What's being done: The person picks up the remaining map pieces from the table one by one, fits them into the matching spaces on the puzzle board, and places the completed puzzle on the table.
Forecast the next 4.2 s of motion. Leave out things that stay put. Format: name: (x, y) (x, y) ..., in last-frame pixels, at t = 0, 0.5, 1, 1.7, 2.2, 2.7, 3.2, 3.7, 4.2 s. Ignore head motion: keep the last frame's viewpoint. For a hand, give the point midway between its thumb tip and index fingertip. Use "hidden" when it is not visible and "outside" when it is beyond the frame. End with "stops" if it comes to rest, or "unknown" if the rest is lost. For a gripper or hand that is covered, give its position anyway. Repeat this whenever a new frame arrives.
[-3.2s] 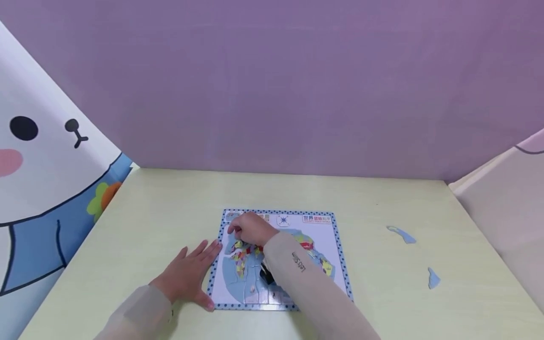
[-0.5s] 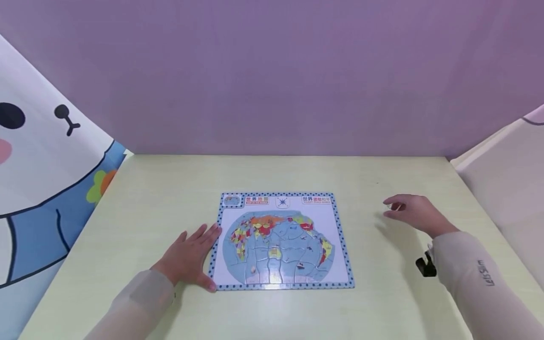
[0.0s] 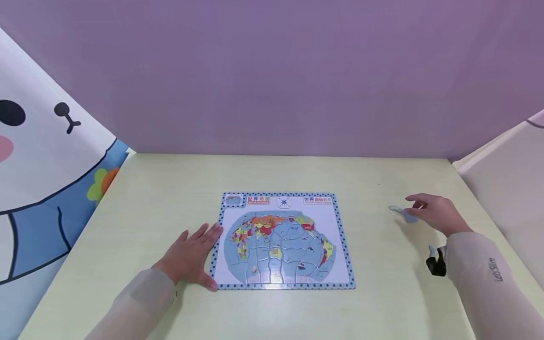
long curved blue puzzle piece: (405, 213) (403, 213) (402, 211) (403, 216) (406, 218) (400, 213) (368, 210) (340, 208) (329, 209)
right hand: (403, 205) (405, 210) (404, 217) (407, 221) (409, 221) (403, 214) (368, 211) (340, 208) (330, 207)

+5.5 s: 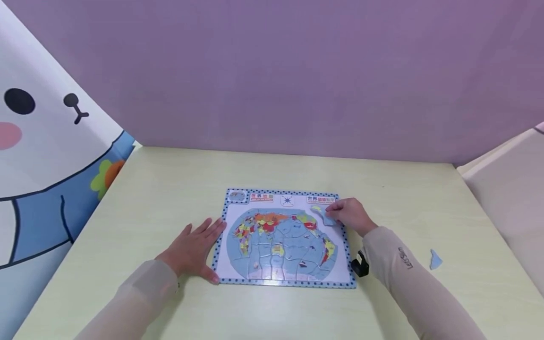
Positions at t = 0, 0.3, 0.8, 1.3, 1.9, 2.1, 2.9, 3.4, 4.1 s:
right hand: (324, 214) (322, 213) (319, 216) (319, 219) (318, 219) (319, 217) (340, 227) (359, 232) (402, 247)

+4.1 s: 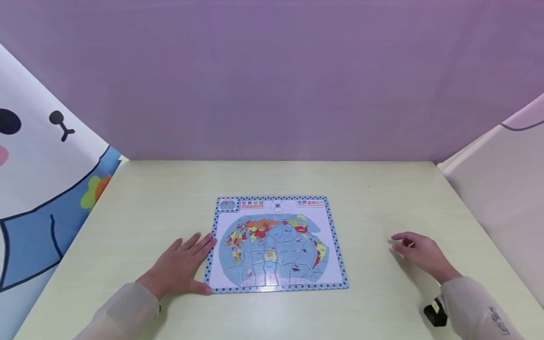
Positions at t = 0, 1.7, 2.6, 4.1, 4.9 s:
small triangular blue puzzle piece: hidden (423, 250) (382, 238) (322, 235) hidden
right hand: (392, 244) (419, 254) (380, 238) (321, 236) unknown

